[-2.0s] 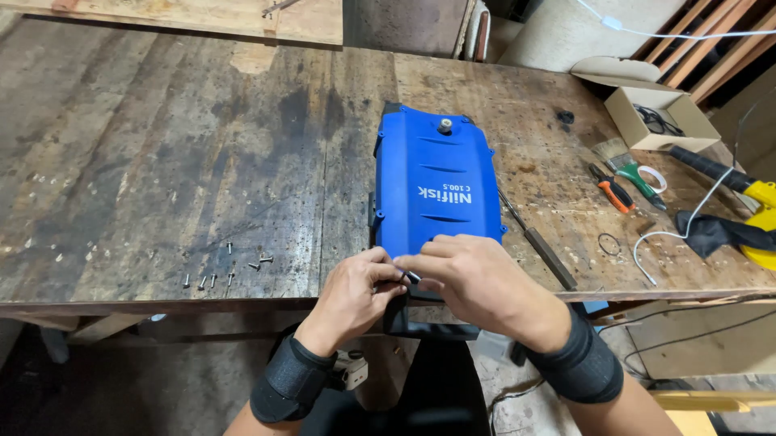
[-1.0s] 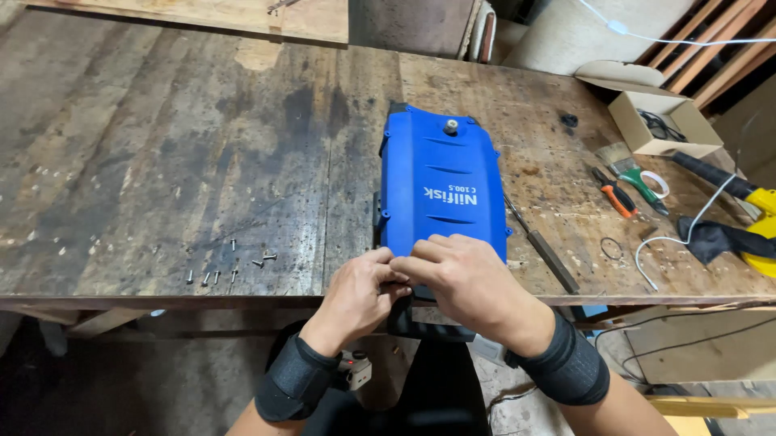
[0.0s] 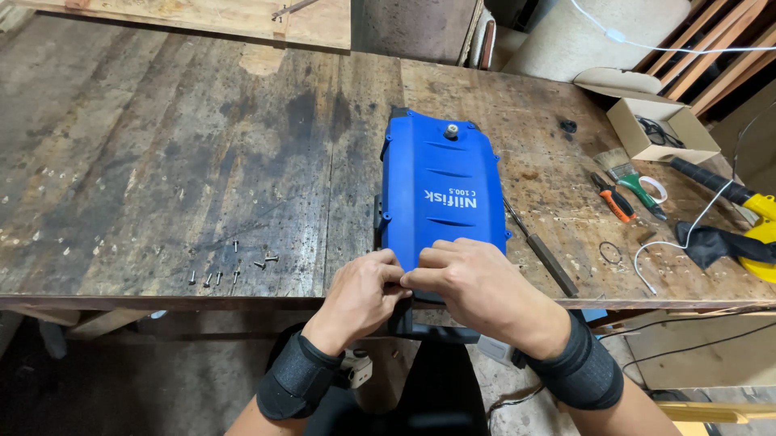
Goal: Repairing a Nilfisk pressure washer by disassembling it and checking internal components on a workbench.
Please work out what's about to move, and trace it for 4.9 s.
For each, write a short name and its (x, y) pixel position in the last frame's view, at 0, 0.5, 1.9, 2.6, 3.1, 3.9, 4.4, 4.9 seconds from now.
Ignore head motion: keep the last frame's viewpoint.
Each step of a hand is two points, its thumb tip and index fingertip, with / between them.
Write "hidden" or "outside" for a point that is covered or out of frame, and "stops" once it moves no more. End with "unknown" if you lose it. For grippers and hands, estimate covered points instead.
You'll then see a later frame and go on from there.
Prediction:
left hand: (408, 291)/(406, 284) (407, 292)/(407, 281) (411, 300)/(415, 276) (410, 293)/(406, 285) (414, 299)/(410, 289) (395, 309)/(395, 288) (352, 329)/(347, 315) (254, 296)/(250, 287)
right hand: (431, 291)/(409, 286) (414, 289)/(423, 285) (416, 277)/(429, 274) (438, 290)/(406, 269) (418, 311)/(428, 301) (436, 432)/(448, 421) outside (425, 432)/(420, 421)

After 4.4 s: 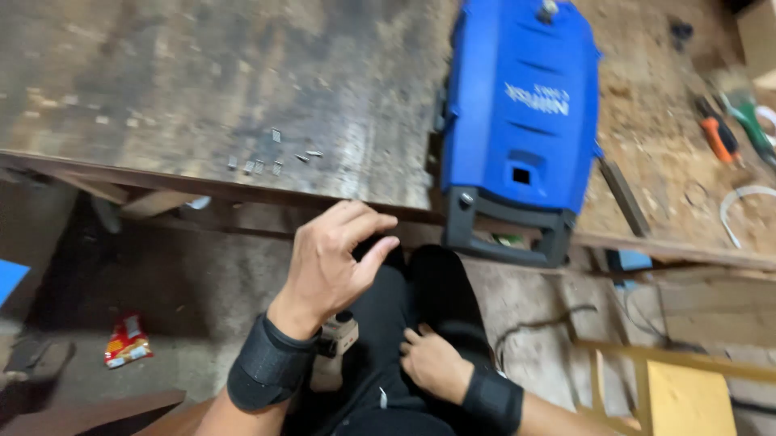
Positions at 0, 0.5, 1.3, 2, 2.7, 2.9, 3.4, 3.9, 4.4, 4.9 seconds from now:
small metal hex key: hidden hidden (554, 301) (597, 280) (606, 240) (609, 239) (600, 226) (594, 220) (587, 227) hidden
silver screw: (314, 153) (314, 153) hidden hidden hidden hidden hidden (575, 228) (581, 226) hidden
left hand: (393, 239)/(389, 222) (283, 188)/(279, 177) (289, 152)/(297, 149) (488, 238)/(518, 227) (562, 233)/(568, 226) (557, 231)/(563, 225) (557, 233)/(565, 231) (556, 233)/(560, 225) (560, 238)/(561, 226) (566, 234)/(566, 226)
right hand: (411, 374)/(417, 370) (443, 344)/(439, 334) (565, 306)/(568, 296) (600, 287)/(607, 265) (619, 243)/(624, 232) (616, 237)/(623, 225) (608, 225)/(614, 213) (605, 216)/(612, 207) (593, 226)/(598, 217) (589, 237)/(584, 204)

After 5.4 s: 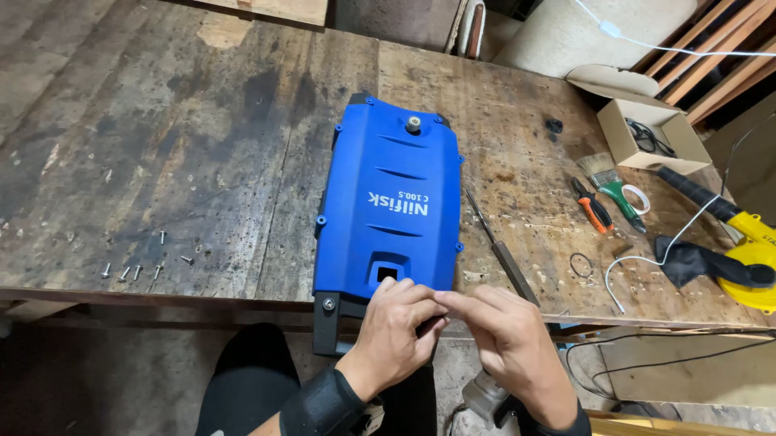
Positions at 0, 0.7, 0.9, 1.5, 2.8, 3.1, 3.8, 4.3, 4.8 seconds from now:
right hand: (468, 321)/(444, 290) (456, 314)/(478, 325) (454, 312)/(475, 328) (456, 324)/(465, 318) (470, 334)/(458, 308) (456, 302)/(467, 313) (468, 316)/(481, 309) (467, 334)/(466, 302) (443, 316)/(452, 312)

